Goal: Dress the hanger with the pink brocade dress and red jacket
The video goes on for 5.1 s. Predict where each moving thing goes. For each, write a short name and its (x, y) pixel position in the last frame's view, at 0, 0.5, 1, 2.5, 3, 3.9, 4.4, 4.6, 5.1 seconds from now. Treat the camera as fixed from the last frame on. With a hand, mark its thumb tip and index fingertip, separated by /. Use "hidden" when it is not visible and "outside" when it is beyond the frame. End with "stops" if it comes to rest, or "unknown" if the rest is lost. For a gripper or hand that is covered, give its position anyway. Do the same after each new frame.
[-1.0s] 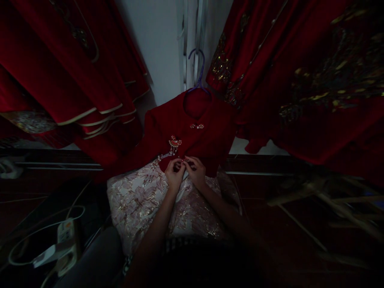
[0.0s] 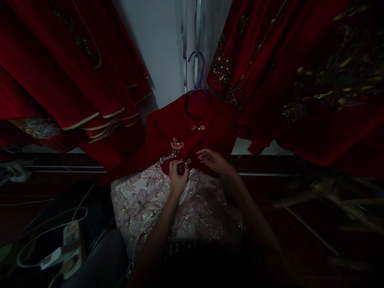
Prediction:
red jacket: (192, 136) (191, 137) (193, 134) (204, 140) (208, 138) (201, 112) (198, 115) (151, 160) (157, 176)
pink brocade dress: (179, 206) (179, 206) (179, 206) (179, 206) (179, 206) (179, 206) (179, 206) (191, 204) (196, 201)
left hand: (186, 166)/(184, 162) (186, 165)/(184, 163) (177, 152)/(177, 151) (199, 136)/(198, 132) (204, 128)/(204, 126) (168, 121)/(157, 102) (148, 114)/(148, 116) (149, 131)/(150, 139) (165, 148)/(154, 134)
right hand: (201, 159)/(197, 155) (191, 164)/(188, 159) (192, 165)/(192, 161) (219, 148)/(218, 146) (219, 150)/(217, 148) (212, 116)/(222, 112) (235, 119)/(235, 117) (239, 120)/(237, 120) (238, 111)/(234, 111)

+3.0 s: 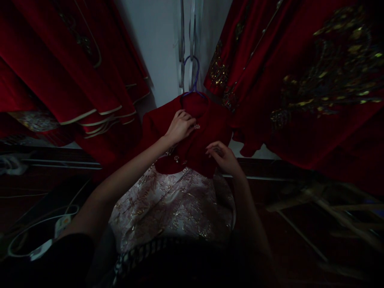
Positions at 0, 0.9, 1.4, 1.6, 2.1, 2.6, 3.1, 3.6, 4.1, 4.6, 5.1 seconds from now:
red jacket: (191, 138) (184, 113) (182, 115) (136, 154) (144, 171) (137, 163) stops
pink brocade dress: (173, 204) (173, 204) (173, 204) (171, 197) (173, 193) (177, 191) (178, 195) (177, 195) (177, 194) (178, 196) (177, 189)
left hand: (197, 129)/(196, 127) (163, 121)/(152, 101) (143, 113)/(143, 115) (143, 129)/(144, 137) (159, 147)/(149, 132) (155, 119)/(155, 116) (167, 142)/(169, 140) (197, 151)/(199, 148) (195, 150)/(197, 148) (198, 149)/(200, 149) (151, 118)/(153, 120)
right hand: (209, 150)/(208, 149) (205, 117)/(215, 114) (227, 121)/(227, 120) (231, 123)/(229, 123) (229, 114)/(226, 114) (232, 112)/(230, 113) (229, 138)/(228, 139) (245, 121)/(242, 123) (251, 122)/(249, 122) (231, 113)/(229, 115) (227, 108)/(225, 113)

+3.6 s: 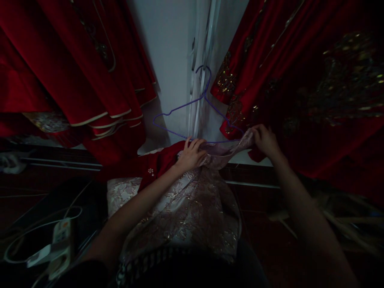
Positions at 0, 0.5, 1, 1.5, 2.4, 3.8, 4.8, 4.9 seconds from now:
red jacket: (153, 166) (153, 166) (153, 166) (153, 166) (153, 166) (153, 172) (180, 139) (178, 141)
left hand: (205, 156)/(206, 154) (203, 155)/(205, 154) (207, 155)/(208, 154) (160, 122)/(162, 124) (150, 128)/(152, 128) (151, 158)/(145, 159) (176, 106)/(176, 114) (175, 110)/(175, 116)
right hand: (253, 129)/(250, 130) (259, 130)/(257, 130) (241, 121)/(238, 123) (238, 115)/(234, 120) (240, 113)/(238, 119) (237, 118)/(236, 124) (200, 129)/(203, 132) (198, 130)/(202, 133)

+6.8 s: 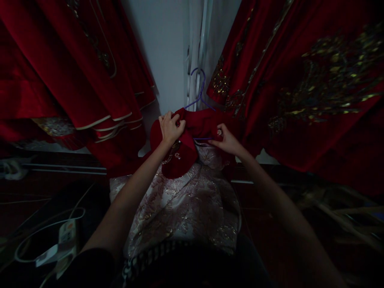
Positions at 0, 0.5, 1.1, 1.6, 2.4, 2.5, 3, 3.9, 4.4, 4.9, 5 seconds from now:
red jacket: (186, 138) (188, 132) (195, 134) (195, 135) (195, 134) (195, 134) (195, 133) (195, 140) stops
left hand: (180, 121)/(179, 122) (186, 131)/(183, 128) (193, 146)/(189, 138) (191, 143)/(190, 142) (194, 146)/(195, 143) (194, 146)/(196, 144) (196, 147)/(198, 146) (225, 186)/(219, 152) (209, 167)/(200, 154) (191, 156)/(194, 158) (193, 158)/(194, 160)
right hand: (208, 140)/(215, 131) (225, 122)/(232, 119) (195, 142)/(195, 137) (197, 142)/(198, 137) (199, 144)/(196, 139) (199, 143)/(197, 139) (198, 144)/(198, 137) (233, 137)/(223, 140) (239, 147)/(226, 149) (198, 164)/(201, 155) (197, 162)/(200, 156)

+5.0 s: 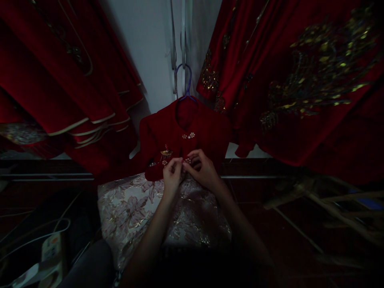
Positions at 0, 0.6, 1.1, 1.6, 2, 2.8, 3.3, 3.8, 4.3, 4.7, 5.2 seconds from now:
left hand: (182, 160)/(184, 162) (172, 152)/(163, 146) (163, 148)/(164, 147) (169, 152)/(168, 148) (167, 155)/(167, 152) (171, 172)/(164, 167) (168, 175)/(166, 172) (171, 181)/(170, 175) (172, 174)/(170, 170) stops
right hand: (186, 164)/(189, 157) (191, 161)/(190, 158) (174, 149)/(174, 147) (172, 150)/(170, 147) (171, 151)/(168, 149) (186, 173)/(187, 166) (186, 178)/(190, 178) (174, 183)/(176, 176) (176, 172)/(176, 166) stops

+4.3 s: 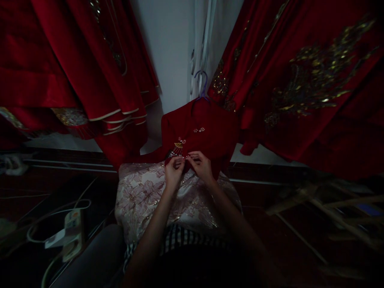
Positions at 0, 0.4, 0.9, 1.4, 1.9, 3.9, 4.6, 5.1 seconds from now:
left hand: (184, 161)/(182, 158) (185, 160)/(184, 158) (185, 161)/(184, 159) (180, 159)/(179, 157) (187, 160)/(185, 157) (191, 160)/(189, 160) (182, 144)/(182, 144) (184, 145)/(184, 144)
right hand: (189, 158)/(189, 155) (189, 157)/(188, 154) (189, 158)/(188, 156) (191, 162)/(189, 158) (204, 150)/(202, 148) (192, 158)/(192, 157) (201, 162)/(200, 161) (199, 164)/(198, 162)

